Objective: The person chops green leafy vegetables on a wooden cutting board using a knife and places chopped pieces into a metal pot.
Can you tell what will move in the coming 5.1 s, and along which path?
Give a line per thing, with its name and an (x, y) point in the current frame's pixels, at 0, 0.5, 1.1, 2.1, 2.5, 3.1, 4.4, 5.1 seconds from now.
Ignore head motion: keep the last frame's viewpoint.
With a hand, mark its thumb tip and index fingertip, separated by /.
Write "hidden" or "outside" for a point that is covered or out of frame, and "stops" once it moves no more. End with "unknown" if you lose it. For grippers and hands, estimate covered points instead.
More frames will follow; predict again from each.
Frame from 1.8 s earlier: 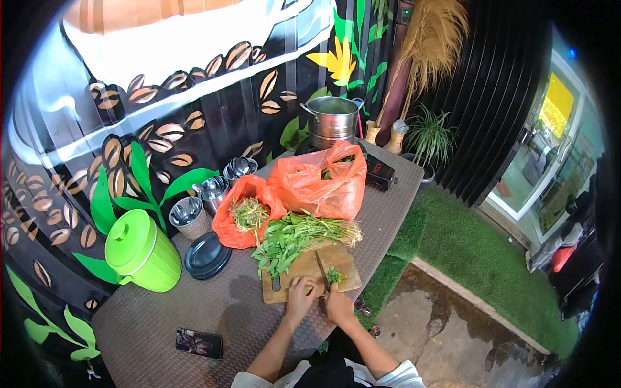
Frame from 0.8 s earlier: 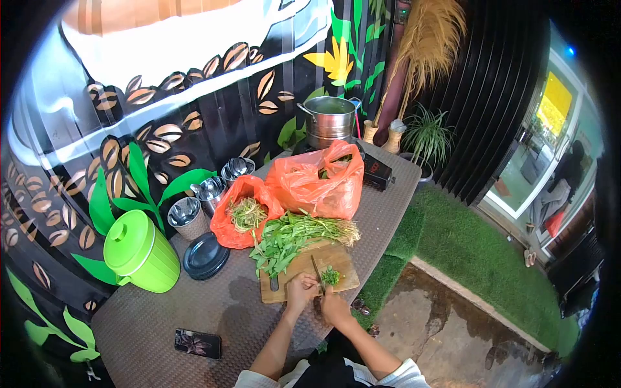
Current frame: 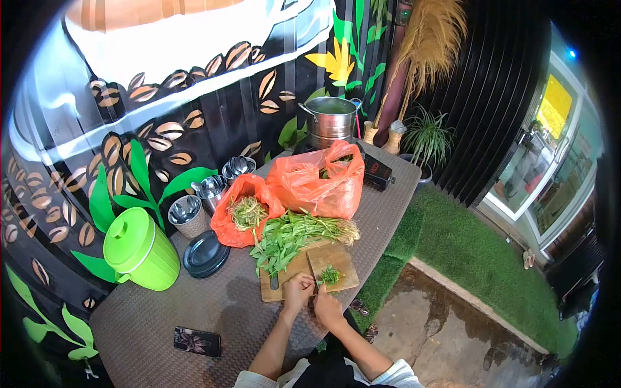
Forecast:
kitchen knife: (315, 279) (316, 279) (315, 278) (330, 279) (330, 278) (331, 283) (349, 274) (338, 276)
left hand: (314, 284)/(312, 280) (311, 288)/(310, 284) (311, 287)/(309, 283) (317, 271)/(314, 269) (320, 272)/(316, 271) (324, 266)/(323, 269) (319, 278)/(315, 273) (328, 288)/(326, 263)
right hand: (317, 295)/(324, 292) (316, 293)/(323, 288) (315, 292)/(324, 286) (330, 290)/(330, 293) (329, 289)/(329, 291) (336, 294)/(340, 285) (354, 283)/(359, 285) (340, 287)/(345, 289)

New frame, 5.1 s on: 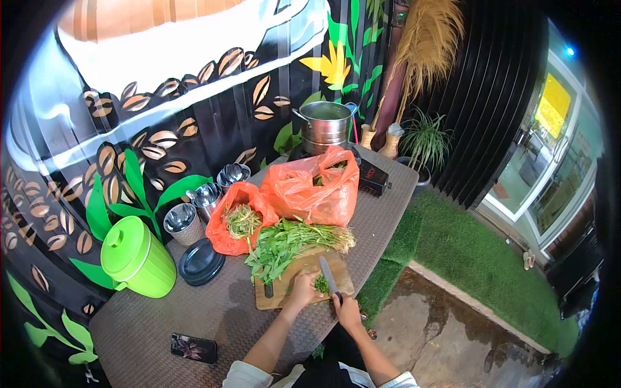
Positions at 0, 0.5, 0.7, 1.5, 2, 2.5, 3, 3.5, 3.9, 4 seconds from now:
kitchen knife: (332, 284) (323, 284) (326, 278) (356, 92) (348, 101) (342, 104) (345, 103) (355, 118) (352, 220) (352, 241)
pile of chopped greens: (321, 284) (319, 284) (321, 276) (343, 96) (329, 122) (329, 122) (329, 122) (329, 122) hidden hidden
left hand: (323, 296)/(320, 271) (320, 290)/(320, 277) (322, 282)/(321, 270) (347, 97)/(346, 88) (328, 101)/(329, 98) (332, 112)/(335, 107) (333, 109)/(331, 105) (332, 124)/(332, 123) (317, 209)/(315, 206) (314, 222)/(312, 219)
right hand: (335, 295)/(340, 297) (328, 295)/(330, 304) (332, 288)/(333, 300) (360, 97)/(359, 107) (350, 102)/(355, 110) (346, 105)/(350, 113) (348, 105)/(352, 113) (363, 128)/(365, 137) (363, 233)/(362, 239) (362, 252)/(361, 256)

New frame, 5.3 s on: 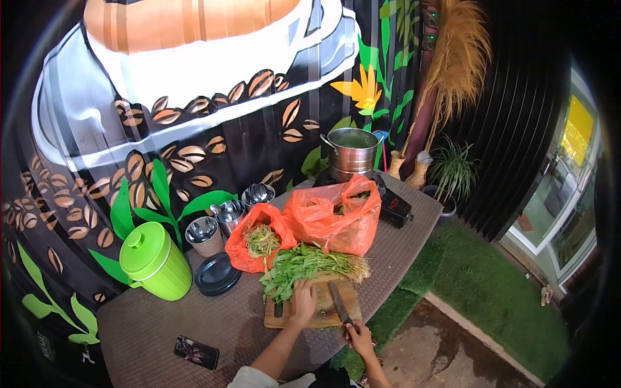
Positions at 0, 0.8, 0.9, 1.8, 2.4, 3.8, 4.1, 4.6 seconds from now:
leafy green sprig: hidden (301, 257) (303, 257) (327, 310) (325, 311) (327, 315) (325, 314) (323, 311)
left hand: (315, 288)/(313, 284) (306, 258)/(305, 256) (309, 258)/(309, 255) (334, 308)/(333, 306) (334, 308)/(334, 306) (333, 313)/(333, 308) (330, 312)/(332, 307) (329, 311)/(327, 308)

